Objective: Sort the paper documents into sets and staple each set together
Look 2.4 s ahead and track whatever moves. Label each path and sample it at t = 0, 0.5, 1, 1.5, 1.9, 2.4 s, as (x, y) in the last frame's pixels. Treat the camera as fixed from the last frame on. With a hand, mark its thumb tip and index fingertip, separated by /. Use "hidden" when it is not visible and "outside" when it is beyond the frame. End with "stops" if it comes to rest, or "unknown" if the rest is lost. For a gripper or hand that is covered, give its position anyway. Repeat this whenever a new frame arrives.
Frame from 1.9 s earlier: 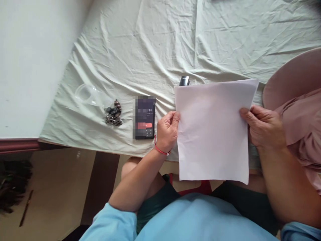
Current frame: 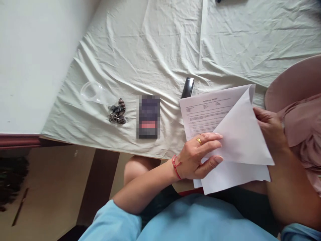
left hand: (220, 157)/(223, 151) (208, 139)/(223, 143) (228, 162)/(237, 155) (190, 122)/(183, 109) (193, 125)/(185, 109) (196, 126)/(185, 109)

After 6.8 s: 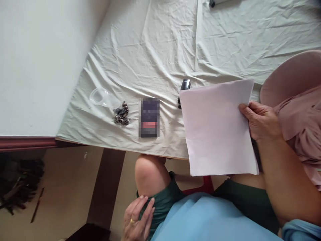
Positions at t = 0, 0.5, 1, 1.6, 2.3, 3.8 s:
left hand: (149, 205)/(153, 199) (141, 194)/(145, 193) (159, 184)/(158, 188) (138, 170)/(133, 171) (154, 175)/(136, 169) (188, 128)/(189, 122)

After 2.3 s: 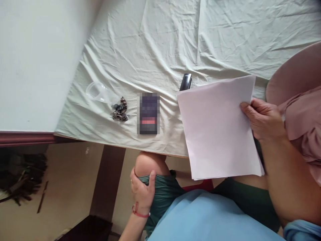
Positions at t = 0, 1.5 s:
left hand: (153, 173)/(134, 167) (188, 125)/(189, 120)

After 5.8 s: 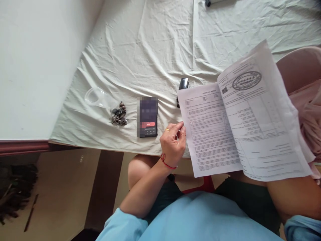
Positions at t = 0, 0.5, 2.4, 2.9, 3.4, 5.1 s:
stack of white paper documents: (226, 129) (220, 128) (220, 130) (219, 129) (219, 129) (211, 150)
left hand: (184, 127)/(185, 123) (187, 128)/(186, 132) (223, 188)/(245, 164) (214, 168)/(221, 151) (175, 126)/(175, 114) (178, 119)/(184, 118)

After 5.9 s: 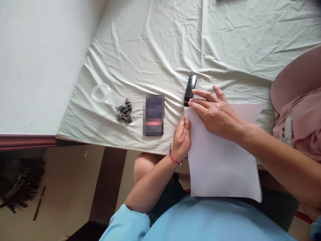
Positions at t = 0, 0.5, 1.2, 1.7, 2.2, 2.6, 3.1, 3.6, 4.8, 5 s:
stack of white paper documents: (223, 151) (223, 151) (217, 154) (215, 148) (211, 147) (210, 146) (209, 150) (209, 152) (226, 139) (219, 131)
black stapler: (190, 90) (190, 90) (190, 90) (190, 90) (190, 90) (190, 90) (189, 92) (189, 95) (193, 82) (193, 82)
left hand: (190, 117)/(194, 115) (190, 117)/(195, 120) (190, 115)/(191, 125) (188, 117)/(190, 120) (185, 119)/(185, 126) (187, 119)/(185, 125) (186, 122)/(185, 130) (187, 124)/(183, 132) (195, 122)/(193, 131) (187, 115)/(188, 123)
right hand: (199, 110)/(185, 108) (197, 107)/(191, 113) (195, 105)/(193, 111) (195, 102)/(193, 105) (195, 99)/(193, 103) (182, 86)/(181, 76) (183, 95)/(178, 91) (186, 101)/(180, 95) (283, 101)/(276, 88) (254, 101)/(242, 101)

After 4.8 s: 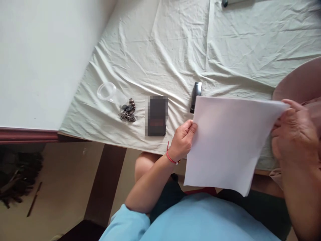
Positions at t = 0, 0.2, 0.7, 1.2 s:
stack of white paper documents: (228, 142) (222, 134) (211, 127) (221, 115)
left hand: (199, 124)/(196, 133) (191, 117)/(191, 124) (181, 114)/(182, 120) (191, 119)/(192, 126)
right hand: (285, 108)/(278, 95) (257, 106)/(245, 105) (233, 107)/(230, 111) (251, 103)/(249, 107)

